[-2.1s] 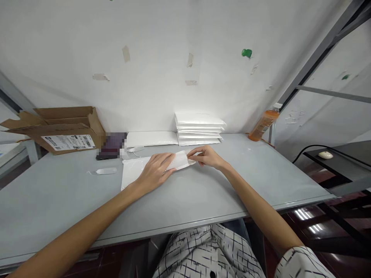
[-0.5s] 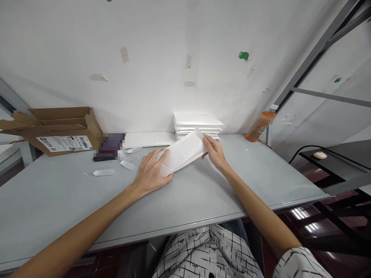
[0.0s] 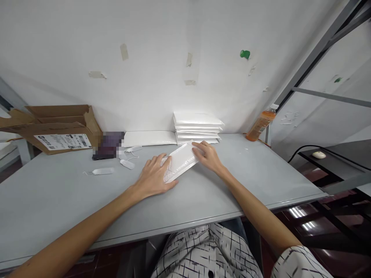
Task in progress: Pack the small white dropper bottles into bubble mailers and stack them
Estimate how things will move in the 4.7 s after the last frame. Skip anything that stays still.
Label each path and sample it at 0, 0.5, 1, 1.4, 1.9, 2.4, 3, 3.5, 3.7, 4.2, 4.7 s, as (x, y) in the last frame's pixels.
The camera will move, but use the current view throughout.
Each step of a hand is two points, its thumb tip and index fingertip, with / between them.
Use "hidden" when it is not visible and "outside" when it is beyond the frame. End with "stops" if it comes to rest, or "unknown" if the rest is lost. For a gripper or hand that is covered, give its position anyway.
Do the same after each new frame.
white bubble mailer: (179, 162) (179, 156) (195, 133) (195, 108) (193, 110) (191, 118) (193, 113) stops
left hand: (175, 179)/(172, 158) (169, 166)/(170, 157) (160, 155)/(165, 144) (172, 164)/(172, 163) (174, 167)/(173, 167) (174, 168)/(172, 168) (173, 167)/(172, 168) (171, 165)/(172, 167) (170, 164)/(171, 168) (164, 162)/(154, 176) unknown
right hand: (194, 148)/(190, 144) (201, 150)/(192, 143) (220, 126)/(219, 130) (218, 109)/(220, 106) (203, 110)/(211, 113) (188, 117)/(197, 118) (193, 112)/(198, 111) (190, 112)/(194, 104) (186, 115)/(189, 107) (164, 156)/(161, 157) (153, 144)/(151, 141)

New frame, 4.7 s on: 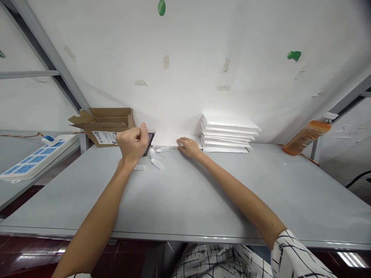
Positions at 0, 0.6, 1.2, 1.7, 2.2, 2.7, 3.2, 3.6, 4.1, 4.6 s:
white bubble mailer: (176, 140) (176, 132) (197, 131) (224, 180) (214, 181) (208, 179) (199, 184) stops
right hand: (179, 146)/(177, 143) (187, 138)/(181, 138) (211, 128)/(204, 127) (218, 166)/(222, 171) (230, 173)/(233, 175) (227, 167)/(224, 168) (186, 148)/(185, 146) (186, 144)/(187, 143) (183, 147)/(188, 146) (190, 138)/(187, 139)

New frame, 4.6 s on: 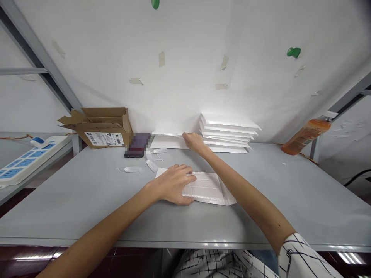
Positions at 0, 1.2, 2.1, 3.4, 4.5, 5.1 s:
white bubble mailer: (195, 187) (195, 186) (193, 185) (164, 193) (174, 185) (173, 185)
small white dropper bottle: (159, 151) (159, 151) (159, 151) (160, 151) (225, 161) (208, 174)
left hand: (191, 200)/(190, 186) (192, 200)/(190, 186) (191, 196)/(193, 186) (168, 206)/(171, 187) (205, 193)/(203, 178) (198, 180)/(202, 179)
right hand: (188, 138)/(185, 139) (184, 142)/(182, 143) (178, 150)/(178, 151) (168, 152)/(163, 148) (226, 153)/(224, 158) (206, 177)/(208, 173)

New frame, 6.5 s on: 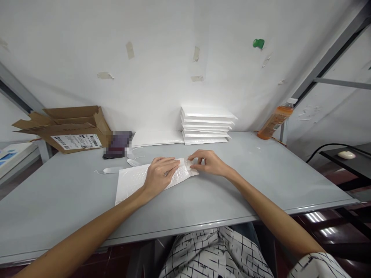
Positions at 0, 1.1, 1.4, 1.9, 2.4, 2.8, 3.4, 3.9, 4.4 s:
white bubble mailer: (157, 178) (155, 180) (155, 180) (153, 182) (121, 192) (117, 193) (123, 188) (141, 181) (153, 183)
small white dropper bottle: (129, 153) (129, 153) (129, 153) (129, 153) (129, 153) (129, 153) (133, 152) (184, 150) (185, 166)
left hand: (177, 166)/(182, 165) (178, 167)/(183, 166) (178, 167)/(183, 167) (176, 167)/(179, 172) (149, 184)/(153, 190) (148, 183)/(150, 189) (153, 181)/(154, 186) (165, 165)/(167, 171) (174, 164)/(176, 169)
right hand: (191, 167)/(188, 163) (192, 170)/(184, 175) (195, 161)/(188, 160) (197, 153)/(194, 154) (143, 149)/(144, 146) (128, 147)/(126, 150) (145, 147)/(138, 148) (196, 147)/(194, 144) (189, 166)/(188, 165)

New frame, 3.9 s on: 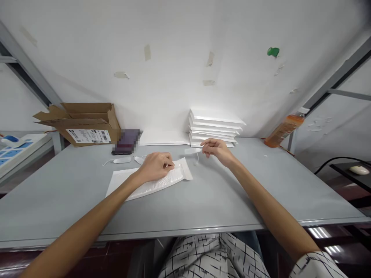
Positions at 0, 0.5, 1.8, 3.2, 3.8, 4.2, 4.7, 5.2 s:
white bubble mailer: (148, 179) (163, 182) (162, 179) (161, 178) (206, 155) (208, 153) (198, 152) (194, 156)
small white dropper bottle: (192, 151) (193, 167) hidden hidden hidden hidden hidden hidden
left hand: (172, 165)/(174, 171) (181, 165)/(183, 170) (182, 167)/(184, 172) (188, 186)/(185, 168) (185, 176)/(187, 147) (180, 174)/(188, 148) (181, 170)/(185, 150) (186, 169)/(187, 155)
right hand: (204, 149)/(202, 146) (197, 168)/(195, 167) (197, 173)/(194, 175) (194, 168)/(196, 170) (228, 134)/(228, 136) (228, 135)/(226, 137) (226, 137)/(213, 135) (215, 157)/(212, 139)

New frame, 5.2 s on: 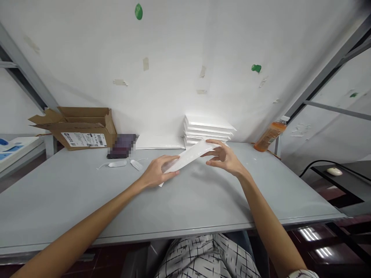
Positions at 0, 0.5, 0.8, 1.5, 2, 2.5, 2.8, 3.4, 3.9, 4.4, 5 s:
white bubble mailer: (187, 158) (212, 116) (207, 117) (205, 123) (209, 117) stops
white bubble mailer: (160, 141) (160, 141) (160, 141) (160, 141) (160, 141) (160, 141) (160, 141) (160, 141) (160, 141) (159, 141) (156, 126)
small white dropper bottle: (118, 164) (118, 164) (118, 164) (118, 164) (118, 164) (118, 164) (118, 164) (118, 164) (118, 169) (136, 162) (137, 162)
left hand: (180, 172)/(181, 158) (159, 144)/(181, 161) (167, 149)/(183, 169) (169, 152)/(185, 175) (172, 155)/(184, 175) (178, 160)/(184, 175) (177, 162)/(179, 170) (122, 154)/(117, 156) (127, 169)/(122, 168) (145, 159)/(137, 163) (146, 156)/(139, 162)
right hand: (206, 160)/(204, 143) (235, 120)/(235, 123) (227, 118)/(228, 116) (199, 122)/(204, 121) (203, 119)/(206, 117) (207, 117)/(208, 113) (209, 119)/(210, 110) (200, 152)/(196, 151) (186, 161)/(183, 163) (168, 147)/(167, 149) (172, 134)/(168, 134)

